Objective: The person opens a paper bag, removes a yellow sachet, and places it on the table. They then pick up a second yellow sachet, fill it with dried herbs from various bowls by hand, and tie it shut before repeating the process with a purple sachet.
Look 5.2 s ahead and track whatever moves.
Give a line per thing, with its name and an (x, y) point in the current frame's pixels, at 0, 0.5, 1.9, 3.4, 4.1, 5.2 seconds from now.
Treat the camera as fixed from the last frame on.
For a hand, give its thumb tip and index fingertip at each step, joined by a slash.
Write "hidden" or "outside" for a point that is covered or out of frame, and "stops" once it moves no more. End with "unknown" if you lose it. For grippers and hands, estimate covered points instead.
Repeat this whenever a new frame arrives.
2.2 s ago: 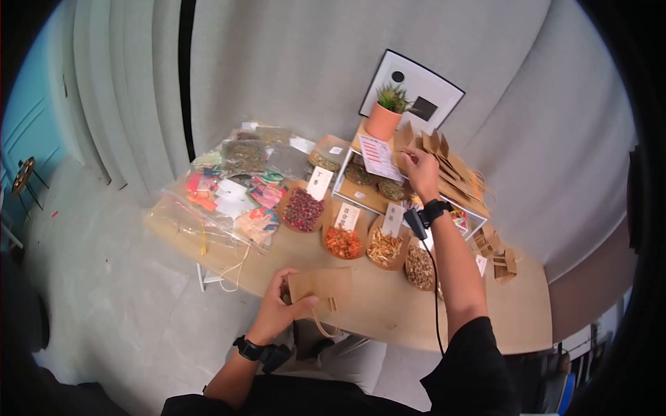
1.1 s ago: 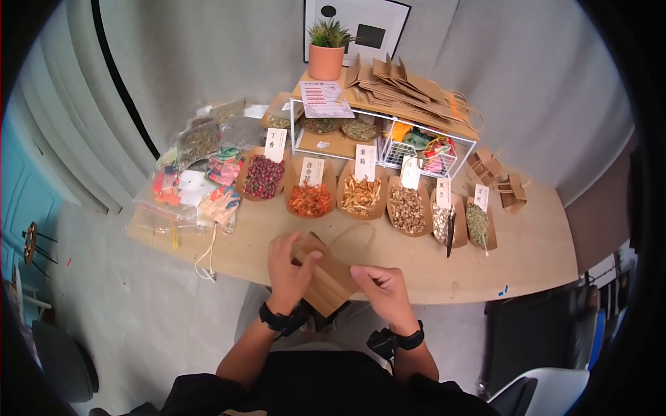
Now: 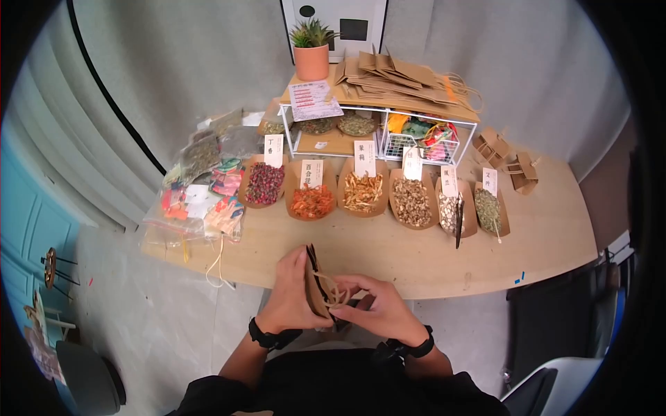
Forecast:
brown paper bag: (318, 288) (328, 273) (293, 223) (297, 256) (311, 255) (332, 233)
left hand: (334, 315)/(303, 247) (327, 310)/(307, 238) (331, 269)/(373, 265) (302, 289)/(264, 245) (332, 280)/(263, 239) (314, 268)/(303, 256)
right hand: (336, 312)/(336, 280) (360, 291)/(370, 284) (314, 269)/(310, 235) (393, 249)/(394, 228) (327, 301)/(349, 251) (355, 269)/(360, 257)

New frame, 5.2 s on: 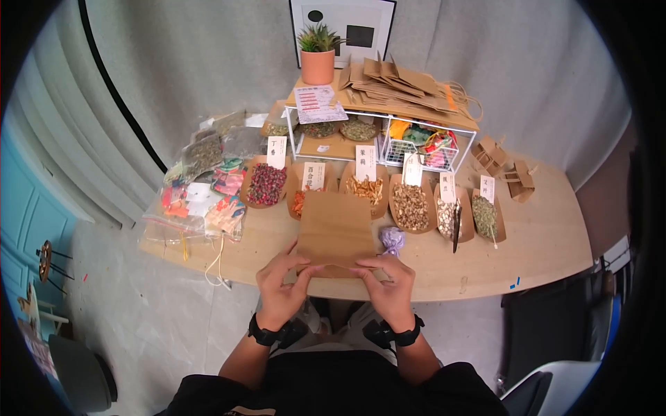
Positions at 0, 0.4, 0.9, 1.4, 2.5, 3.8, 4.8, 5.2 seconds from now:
brown paper bag: (335, 233) (341, 232) (335, 230) (324, 272) (319, 267) (442, 71) (428, 81) (428, 81)
purple drawstring sachet: (392, 239) (392, 239) (392, 239) (392, 239) (392, 239) (392, 239) (392, 239) (404, 246)
left hand: (316, 268)/(305, 256) (318, 268)/(310, 249) (299, 266)/(298, 238) (302, 290)/(310, 274) (326, 295)/(300, 253) (299, 252)/(293, 240) (309, 256)/(308, 254) (342, 254)/(342, 246)
right hand: (357, 270)/(362, 258) (359, 267)/(361, 256) (368, 270)/(359, 264) (313, 309)/(318, 277) (316, 276)/(331, 242) (465, 82)/(463, 85) (375, 270)/(382, 257) (375, 271)/(376, 265)

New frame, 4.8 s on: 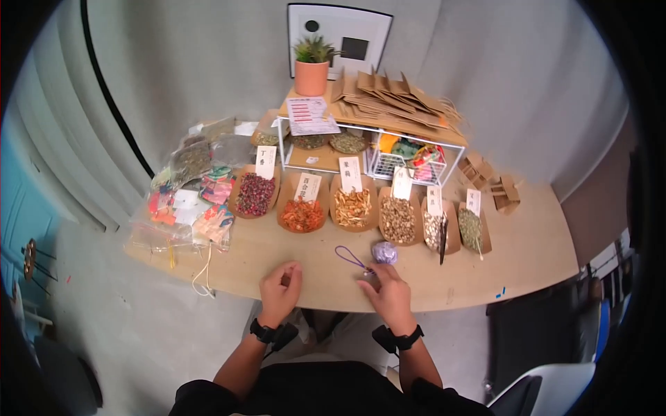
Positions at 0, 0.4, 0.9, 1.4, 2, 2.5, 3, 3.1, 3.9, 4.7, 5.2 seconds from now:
purple drawstring sachet: (384, 253) (392, 259) (385, 258) (349, 269) (330, 265) (324, 261) (322, 266) (322, 266) (329, 268) (335, 277) (344, 280)
left hand: (298, 268)/(297, 266) (332, 266)/(331, 258) (318, 254)/(309, 231) (342, 271)/(336, 248) (331, 271)/(327, 259) (321, 265)/(321, 249) (328, 267)/(327, 259) (328, 265)/(327, 259) (317, 261)/(337, 258) (333, 272)/(338, 261) (330, 282)/(334, 275)
right hand: (364, 282)/(371, 270) (364, 283)/(365, 277) (381, 269)/(397, 255) (351, 277)/(358, 262) (349, 267)/(349, 259) (351, 271)/(348, 271) (335, 274)/(338, 268) (333, 277)/(336, 271) (342, 272)/(344, 260) (349, 279)/(346, 274) (354, 283)/(349, 278)

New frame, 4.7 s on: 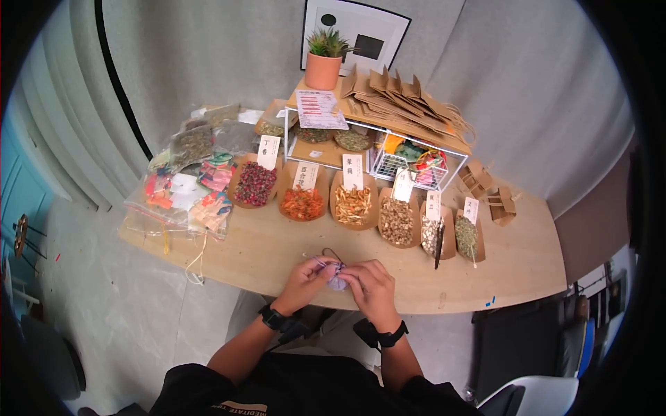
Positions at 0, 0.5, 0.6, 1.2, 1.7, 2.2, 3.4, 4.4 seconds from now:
purple drawstring sachet: (334, 275) (341, 277) (342, 281) (334, 285) (341, 282) (342, 279) (349, 285) (331, 277)
left hand: (332, 269)/(337, 258) (328, 279)/(333, 272) (325, 277)/(329, 272) (331, 288)/(331, 281) (332, 293)/(331, 282) (336, 297)/(336, 288) (334, 294)/(341, 288) (334, 285)/(333, 269)
right hand: (347, 277)/(346, 272) (352, 281)/(349, 276) (354, 282)/(351, 278) (354, 291)/(350, 285) (367, 294)/(358, 289) (355, 299)/(349, 293) (355, 303)/(363, 296) (348, 294)/(367, 269)

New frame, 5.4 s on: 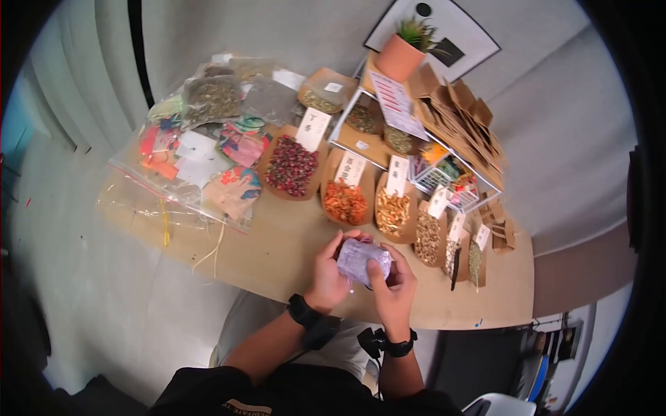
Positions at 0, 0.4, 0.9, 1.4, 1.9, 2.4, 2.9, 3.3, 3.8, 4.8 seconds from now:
purple drawstring sachet: (363, 262) (374, 271) (382, 285) (392, 270) (400, 272) stops
handful of mixed dried herbs: (358, 267) (350, 255) (353, 265) (338, 253) (349, 260) (362, 264) (372, 271) (371, 275) (367, 272) (340, 253)
left hand: (338, 234)/(357, 234) (337, 230)/(355, 229) (351, 242)/(367, 240) (336, 232)/(351, 224) (347, 239)/(366, 230) (362, 246)/(382, 242) (375, 253)/(394, 248) (373, 250)/(397, 249) (366, 247)/(391, 244) (332, 226)/(360, 216)
right hand: (372, 262)/(382, 244) (378, 279)/(385, 268) (373, 293)/(377, 279) (385, 278)/(392, 271) (385, 285)/(390, 283) (375, 281)/(379, 274) (463, 262)/(463, 259) (388, 277)/(390, 268) (382, 268)/(384, 262) (342, 272)/(345, 255)

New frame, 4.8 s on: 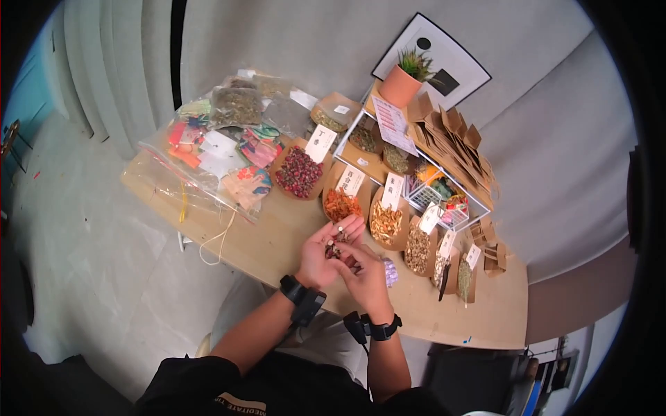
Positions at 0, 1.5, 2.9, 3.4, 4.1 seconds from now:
right hand: (334, 261)/(338, 246) (328, 204)/(329, 196) (337, 243)/(337, 236) (348, 241)/(348, 236) (343, 237)/(343, 237)

